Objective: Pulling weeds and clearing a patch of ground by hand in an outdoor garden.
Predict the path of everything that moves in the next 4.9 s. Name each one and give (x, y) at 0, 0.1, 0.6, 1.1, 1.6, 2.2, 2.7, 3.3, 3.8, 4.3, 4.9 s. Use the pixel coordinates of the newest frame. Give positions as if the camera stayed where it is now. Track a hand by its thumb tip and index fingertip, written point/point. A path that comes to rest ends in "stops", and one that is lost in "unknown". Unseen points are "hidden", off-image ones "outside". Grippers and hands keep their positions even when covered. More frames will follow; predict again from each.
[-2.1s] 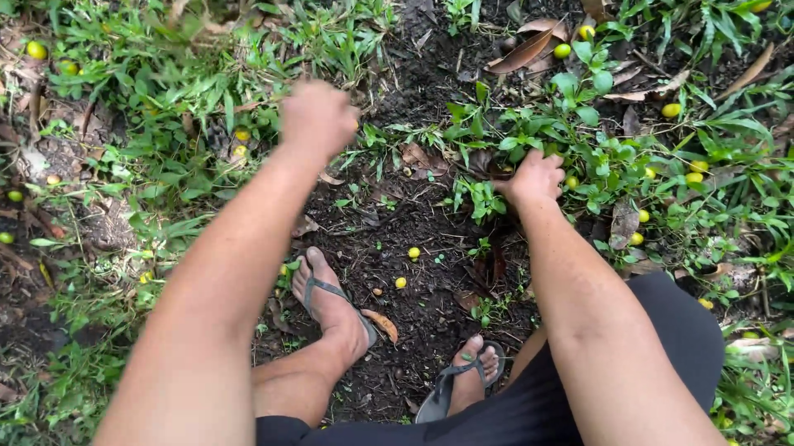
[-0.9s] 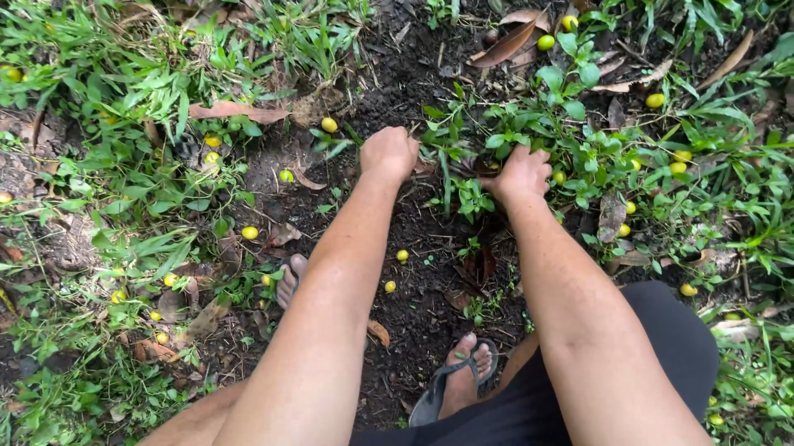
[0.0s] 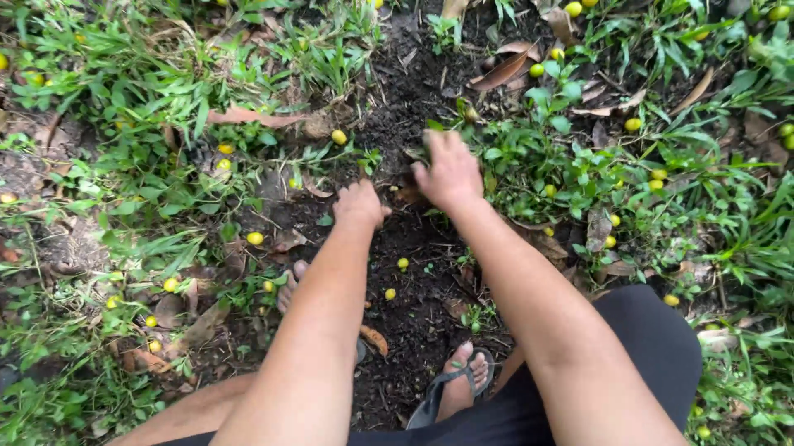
broad-leaved green weed clump: (543, 126) (543, 126) (543, 126) (543, 126) (561, 140) (556, 127) (552, 151) (550, 201) (590, 206) (589, 195) (589, 195)
narrow-leaved weed sprig: (457, 121) (450, 146) hidden hidden hidden hidden hidden hidden hidden hidden hidden
dry brown leaf: hidden hidden (320, 148) (270, 150) (213, 151) stops
left hand: (388, 211)/(363, 187) (385, 213)/(357, 175) (376, 174)/(356, 151) (384, 210)/(361, 188) stops
right hand: (418, 167)/(429, 136) (407, 181)/(424, 148) (343, 151)/(352, 153) (454, 174)/(459, 149) (523, 142)/(552, 111) (519, 122)/(536, 118) (508, 157)/(514, 161) (603, 241)/(599, 242) (661, 276)/(667, 258) (485, 212)/(514, 189) (497, 201)/(528, 205)

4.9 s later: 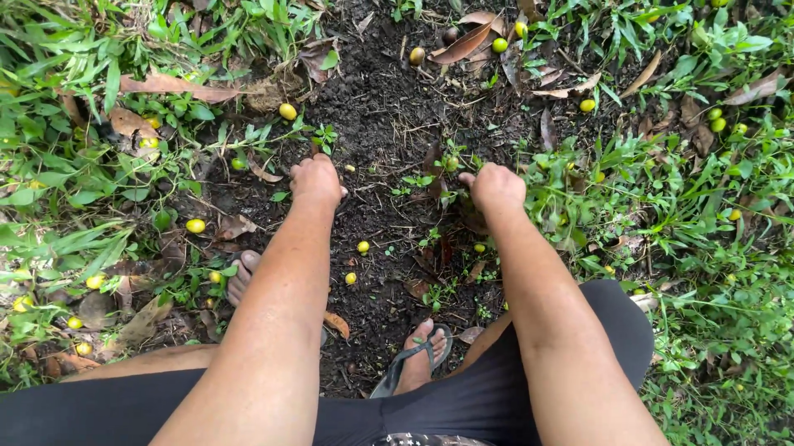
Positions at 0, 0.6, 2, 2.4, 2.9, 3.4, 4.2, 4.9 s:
broad-leaved green weed clump: (558, 192) (558, 192) (558, 192) (558, 192) (641, 210) (632, 314) (671, 319) (671, 319)
small leafy weed tuft: (478, 173) (489, 208) (550, 200) hidden hidden hidden hidden hidden
left hand: (344, 190)/(320, 168) (347, 188)/(322, 166) (344, 190)/(317, 168) (339, 193)/(311, 168) (334, 190)/(302, 166) stops
right hand: (461, 179)/(491, 183) (407, 234)/(424, 244) (495, 240)/(488, 233) (543, 198)/(555, 164) (580, 236)/(587, 232) (562, 306)/(596, 306) (594, 175)/(588, 183) (628, 273)/(650, 273)

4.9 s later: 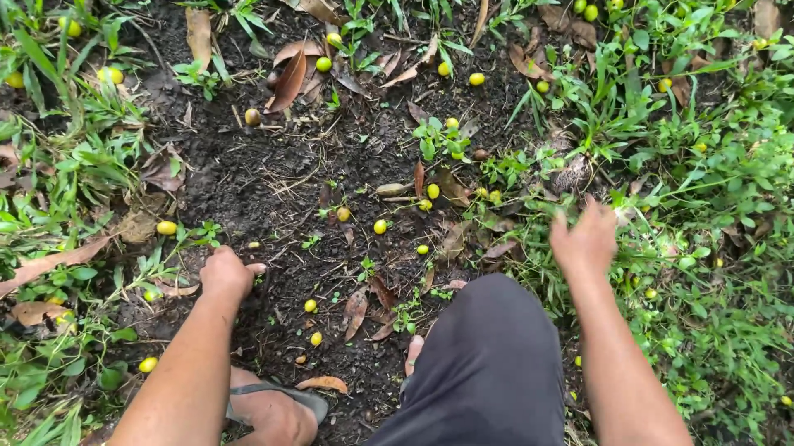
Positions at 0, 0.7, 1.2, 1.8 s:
small round-leaved weed: (440, 140) (440, 140) (440, 140) (416, 143)
right hand: (563, 211)/(588, 198) (482, 239)/(477, 237) (498, 257)/(503, 250) (445, 169)/(448, 165)

